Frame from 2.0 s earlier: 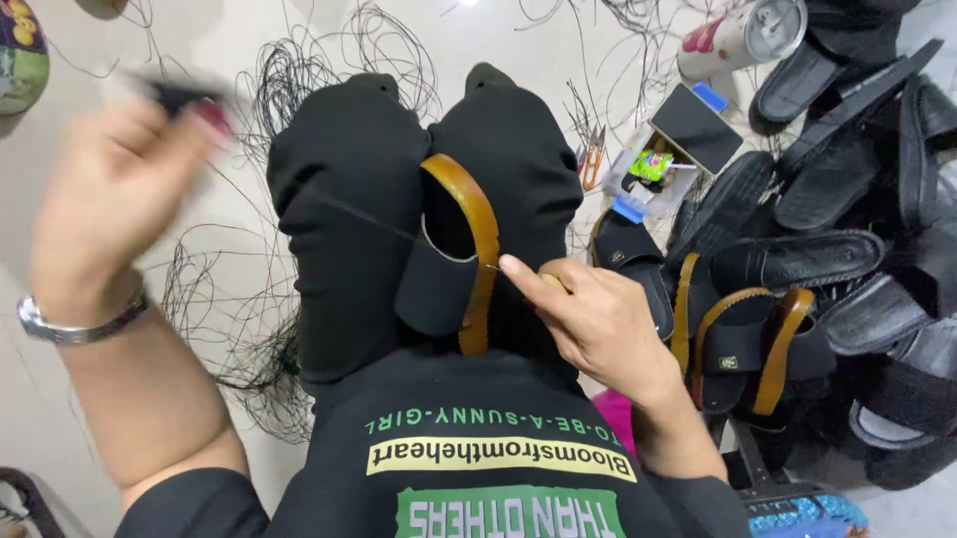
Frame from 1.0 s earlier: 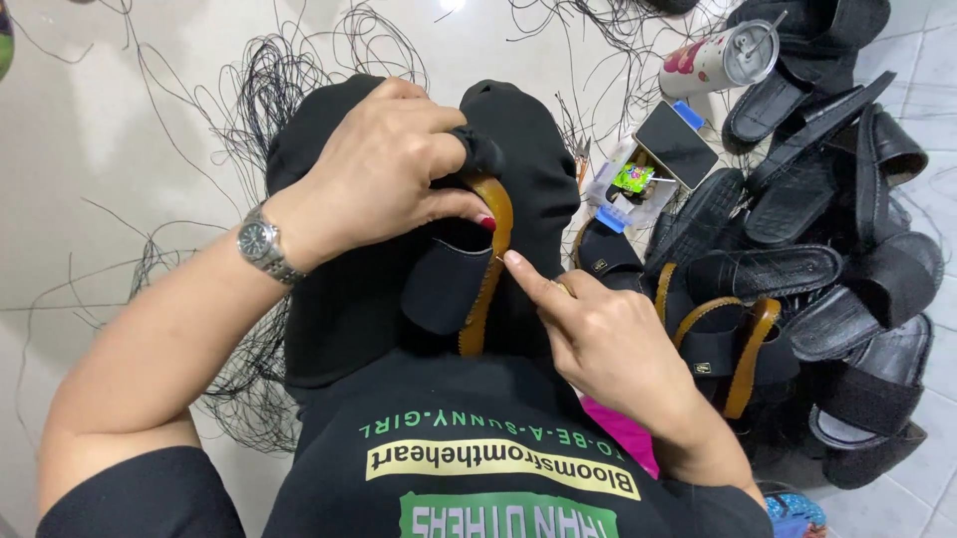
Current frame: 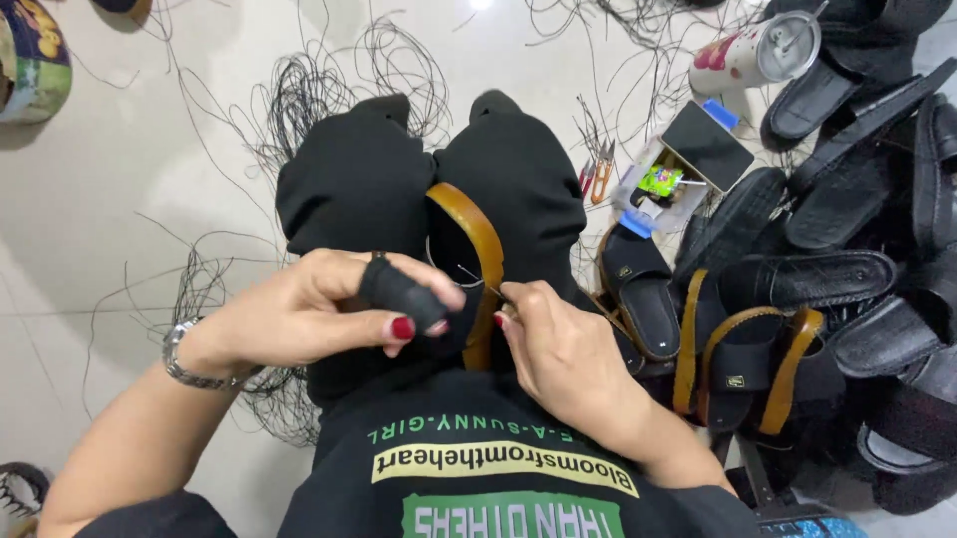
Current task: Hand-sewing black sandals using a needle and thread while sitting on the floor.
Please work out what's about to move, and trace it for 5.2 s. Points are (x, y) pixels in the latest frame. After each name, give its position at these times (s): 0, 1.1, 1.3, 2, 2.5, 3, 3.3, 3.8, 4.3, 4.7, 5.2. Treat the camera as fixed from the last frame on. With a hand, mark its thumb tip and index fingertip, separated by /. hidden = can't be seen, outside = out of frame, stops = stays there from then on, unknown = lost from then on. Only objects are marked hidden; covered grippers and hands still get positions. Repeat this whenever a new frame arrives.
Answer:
black sandal with tan sole: (464, 269) (464, 269) (464, 269) (464, 269) (464, 269) (464, 269) (464, 269) (479, 284) (467, 274) stops
wooden-handled sewing awl: (516, 309) (587, 324) (617, 310) (588, 307) (568, 305) (561, 284) (564, 297) (571, 320) (538, 287) (516, 313) (516, 305)
black sewing thread: (449, 291) (439, 253) (524, 309) (386, 244) (513, 283) (459, 266) (399, 235) (460, 267) (460, 267) (441, 285) (472, 283)
left hand: (408, 331)/(429, 326) (402, 256)/(418, 231) (422, 278)/(428, 247) unknown
right hand: (508, 316)/(511, 290) (541, 325)/(549, 307) (579, 327)/(573, 329) outside/(951, 268) (526, 280)/(529, 289) (504, 272)/(504, 276) (548, 309)/(519, 267) (571, 332)/(527, 268) (522, 304)/(511, 268) (507, 318)/(514, 284) (509, 305)/(513, 277)

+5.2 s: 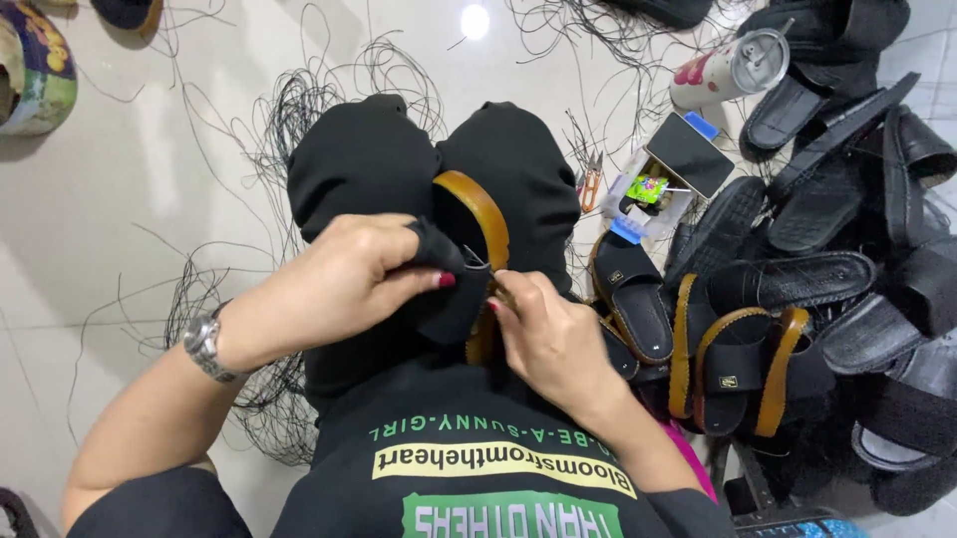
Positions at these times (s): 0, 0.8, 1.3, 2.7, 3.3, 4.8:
black sandal with tan sole: (468, 263) (468, 263) (468, 263) (457, 279) (447, 277) (465, 265)
wooden-handled sewing awl: (508, 299) (556, 300) (919, 312) (566, 291) (533, 286) (517, 286)
black sewing thread: (467, 266) (445, 248) (394, 235) (433, 255) (433, 255) (466, 250)
left hand: (432, 281)/(421, 280) (416, 266)/(430, 234) (317, 215)/(304, 249) (471, 237)/(436, 206) (478, 223)/(427, 191) (437, 247)/(425, 248)
right hand: (502, 300)/(506, 270) (566, 305)/(539, 254) (883, 278)/(943, 253) (559, 308)/(512, 261) (530, 306)/(497, 262) (510, 288)/(510, 262)

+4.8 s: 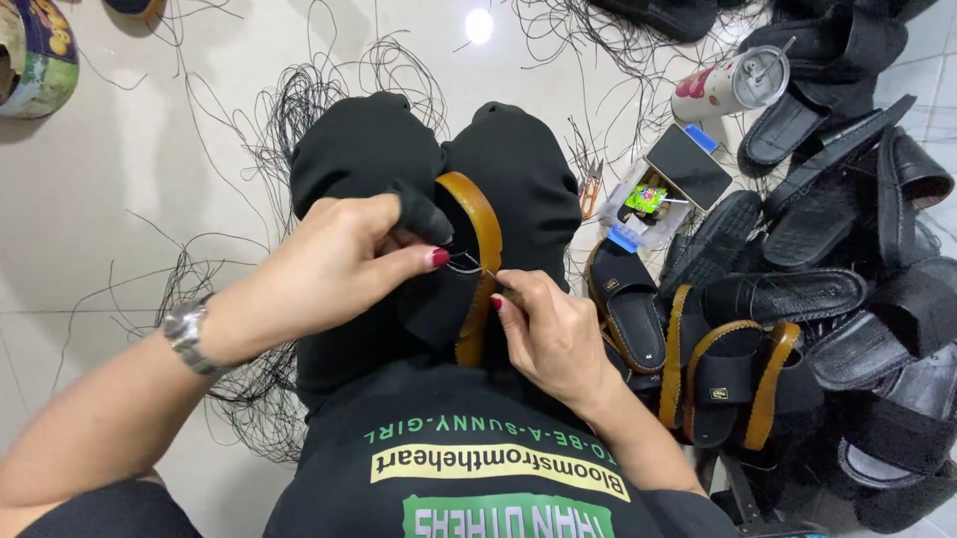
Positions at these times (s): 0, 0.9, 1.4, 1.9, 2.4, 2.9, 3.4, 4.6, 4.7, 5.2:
black sandal with tan sole: (462, 269) (462, 269) (462, 269) (462, 269) (462, 269) (462, 269) (444, 234) (444, 251) (444, 251) (459, 259)
wooden-handled sewing awl: (511, 296) (600, 311) (588, 319) (575, 299) (562, 280) (548, 278) (497, 283) (529, 284) (532, 287) (534, 299)
black sewing thread: (459, 262) (451, 273) (506, 279) (392, 241) (464, 279) (345, 289) (338, 332) (329, 284) (316, 293) (339, 288)
left hand: (430, 258)/(417, 259) (423, 272)/(439, 248) (433, 277)/(446, 253) (191, 175)/(185, 209) (429, 286)/(415, 268) (415, 322)/(374, 346) (445, 297)/(442, 280) (198, 205)/(154, 127) (274, 193)/(230, 87) (481, 233)/(441, 195)
right hand: (504, 298)/(505, 272) (567, 332)/(561, 332) (582, 324)/(556, 297) outside (515, 269)/(521, 273) (491, 270)/(502, 277) (476, 238)/(477, 176) (521, 291)/(481, 253) (527, 295)/(483, 257) (528, 316)/(490, 265)

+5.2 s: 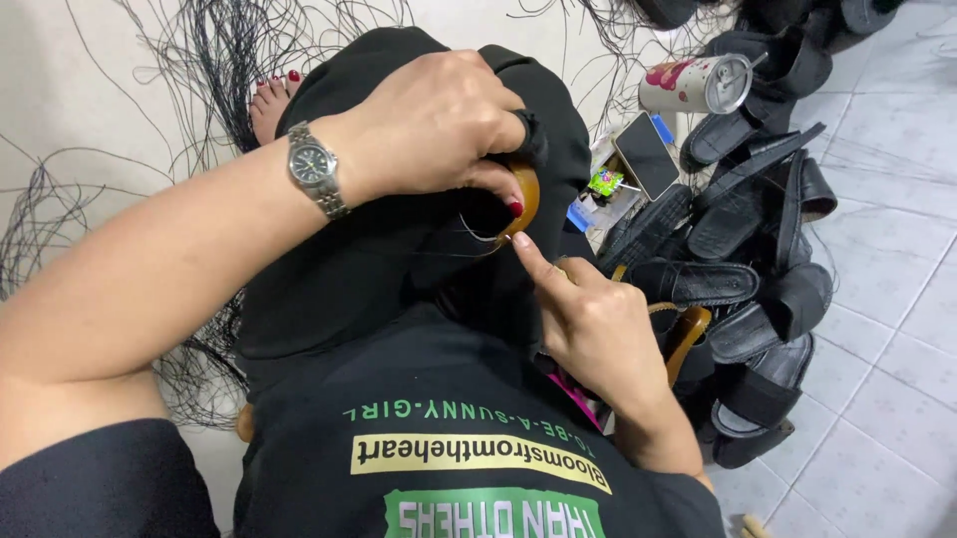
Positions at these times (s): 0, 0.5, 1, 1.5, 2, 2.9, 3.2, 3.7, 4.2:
black sandal with tan sole: (486, 224) (475, 218) (498, 225) (488, 205) stops
wooden-handled sewing awl: (561, 275) (542, 271) (545, 265) (579, 282) (579, 282) (549, 254) (538, 252) (523, 264) (579, 303)
black sewing thread: (434, 253) (434, 253) (434, 253) (434, 253) (434, 253) (442, 236) (470, 250) (477, 237) (510, 255)
left hand: (511, 199)/(476, 152) (502, 195)/(465, 149) (493, 213)/(490, 154) (473, 488)/(409, 443) (492, 445)/(493, 251) (424, 239)/(379, 257) (431, 297)/(442, 298) (446, 254)/(454, 240) (469, 248)/(481, 242)
right hand: (546, 291)/(519, 235) (538, 286)/(516, 245) (532, 274)/(538, 229) (490, 429)/(490, 414) (483, 327)/(488, 319) (526, 251)/(533, 224) (526, 253)/(523, 216) (500, 260)/(506, 240) (580, 344)/(540, 262)

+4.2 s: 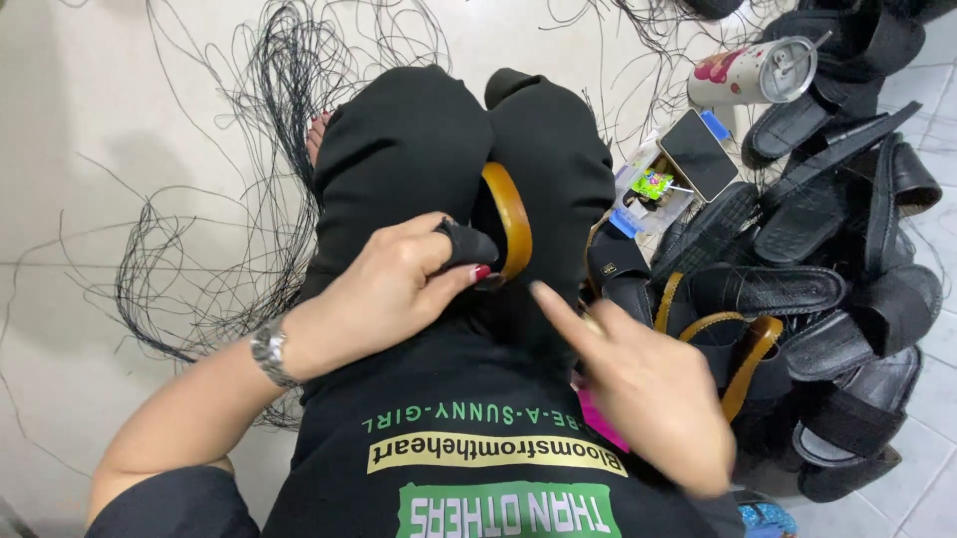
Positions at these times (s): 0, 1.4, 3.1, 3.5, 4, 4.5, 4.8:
black sandal with tan sole: (496, 239) (496, 239) (496, 239) (474, 248) (465, 248) (471, 240) (471, 240)
wooden-handled sewing awl: (591, 323) (829, 348) (570, 278) (579, 291) (552, 285) (584, 292) (584, 292)
black sewing thread: (505, 279) (407, 224) (412, 231) (432, 253) (432, 253) (476, 236) (445, 234)
left hand: (468, 273)/(482, 266) (8, 145)/(36, 185) (103, 82)/(127, 76) (512, 206)/(473, 167) (508, 206)/(463, 175) (461, 239)/(405, 240) (429, 262)/(388, 273)
right hand: (592, 366)/(545, 283) (935, 347)/(928, 349) (556, 292)/(524, 246) (569, 309)/(533, 241) (544, 300)/(514, 258) (650, 343)/(650, 329) (619, 357)/(619, 339)

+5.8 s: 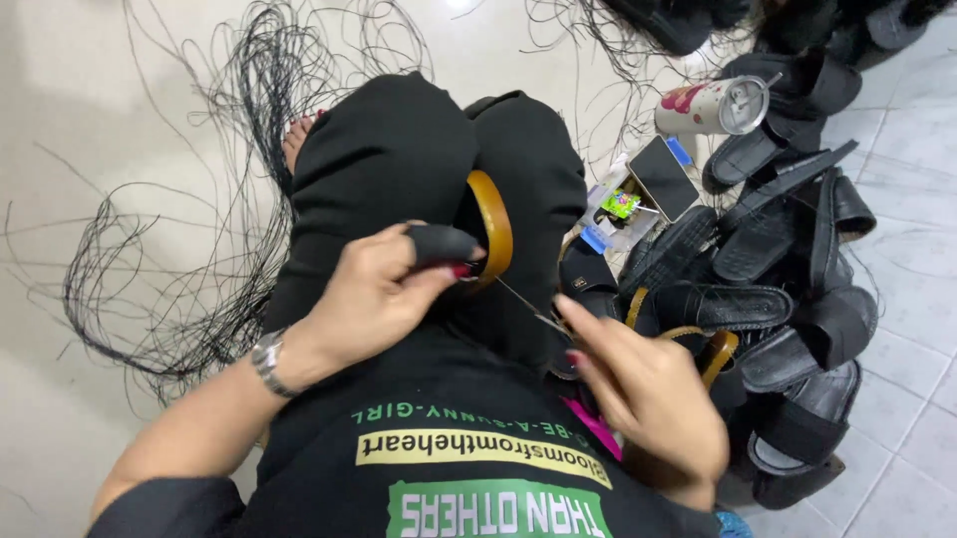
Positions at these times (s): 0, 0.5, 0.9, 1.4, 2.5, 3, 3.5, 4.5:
black sandal with tan sole: (478, 239) (478, 239) (478, 239) (478, 239) (478, 239) (478, 239) (464, 254) (473, 242)
wooden-handled sewing awl: (576, 338) (600, 309) (554, 329) (871, 330) (478, 416) (555, 278) (560, 292) (532, 288)
black sewing thread: (511, 293) (518, 276) (446, 269) (403, 235) (462, 318) (399, 236) (439, 250) (470, 260)
left hand: (446, 276)/(461, 262) (484, 278)/(472, 223) (407, 297)/(406, 285) (82, 111)/(64, 154) (436, 277)/(459, 305) (218, 119)/(156, 102) (486, 212)/(462, 175) (448, 261)/(412, 252)
right hand: (574, 356)/(558, 295) (545, 300)/(567, 319) (513, 321)/(492, 303) (944, 317)/outside (459, 403)/(439, 379) (544, 288)/(511, 246) (558, 308)/(521, 241) (535, 308)/(519, 262)

